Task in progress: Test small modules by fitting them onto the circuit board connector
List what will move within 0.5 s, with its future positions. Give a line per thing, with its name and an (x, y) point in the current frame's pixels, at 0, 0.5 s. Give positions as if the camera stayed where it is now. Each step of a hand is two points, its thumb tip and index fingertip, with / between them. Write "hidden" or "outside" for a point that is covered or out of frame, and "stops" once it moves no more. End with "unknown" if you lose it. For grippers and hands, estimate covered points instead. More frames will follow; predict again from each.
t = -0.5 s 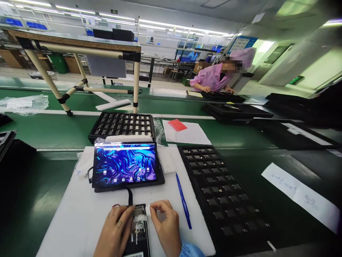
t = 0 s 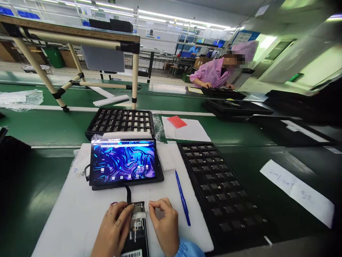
left hand: (127, 217)/(133, 205) (133, 222)/(139, 209)

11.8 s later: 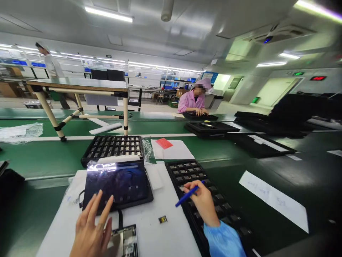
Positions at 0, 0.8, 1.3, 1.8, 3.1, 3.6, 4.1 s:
blue pen: (190, 193) (170, 239) (172, 250) outside outside (165, 255) (162, 250)
small circuit module: hidden hidden (127, 237) (131, 247) (134, 249) (137, 256) (135, 248)
black and yellow SIM card tray: (162, 219) (163, 220) (154, 232) (140, 247) (142, 252) (143, 256) hidden
right hand: (183, 190)/(190, 192) (166, 221)/(164, 216) (155, 233)/(167, 236) (139, 252)/(152, 250) (142, 249)/(155, 255) outside (145, 241)/(152, 249)

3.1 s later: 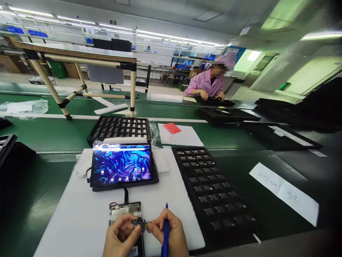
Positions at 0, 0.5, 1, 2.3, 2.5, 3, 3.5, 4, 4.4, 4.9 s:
blue pen: (166, 233) (168, 230) (166, 226) (152, 227) stops
small circuit module: (139, 223) (141, 228) (140, 221) (145, 207) stops
right hand: (147, 224)/(159, 229) (145, 231)/(158, 233) (149, 218)/(155, 223) (148, 208)/(150, 215) (148, 208)/(149, 215) (150, 208)/(151, 216) (149, 208)/(149, 217) (149, 209)/(149, 217) (148, 209)/(149, 217) (150, 208)/(146, 210)

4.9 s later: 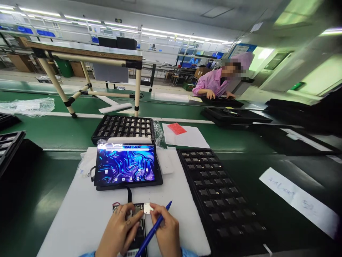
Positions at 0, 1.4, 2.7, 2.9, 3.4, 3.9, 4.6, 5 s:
blue pen: (154, 229) (166, 218) (161, 223) (165, 230) (173, 235) (192, 230) (202, 238) (189, 239)
small circuit module: (148, 208) (147, 208) (151, 210) (150, 217) (147, 238) (150, 232) (154, 225) (155, 223)
black and yellow SIM card tray: hidden hidden hidden hidden hidden (168, 214) (168, 200) (168, 200)
left hand: (137, 220)/(144, 210) (132, 217)/(137, 212) (135, 212)/(138, 215) (144, 231)/(149, 224) unknown
right hand: (154, 210)/(150, 212) (159, 208)/(156, 205) (156, 217)/(151, 213) (150, 232)/(161, 232) (150, 233)/(166, 247) (172, 211)/(185, 223) (192, 218)/(179, 204) (160, 211)/(165, 222)

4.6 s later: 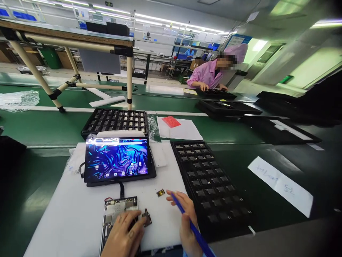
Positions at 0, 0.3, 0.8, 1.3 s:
blue pen: (192, 226) (180, 228) (175, 226) (176, 234)
left hand: (141, 229)/(147, 216) (149, 242)/(150, 223) (148, 240)/(149, 222) (107, 225)/(115, 212)
right hand: (183, 209)/(171, 196) (153, 203)/(158, 214) (152, 204)/(155, 216) (167, 213)/(160, 207)

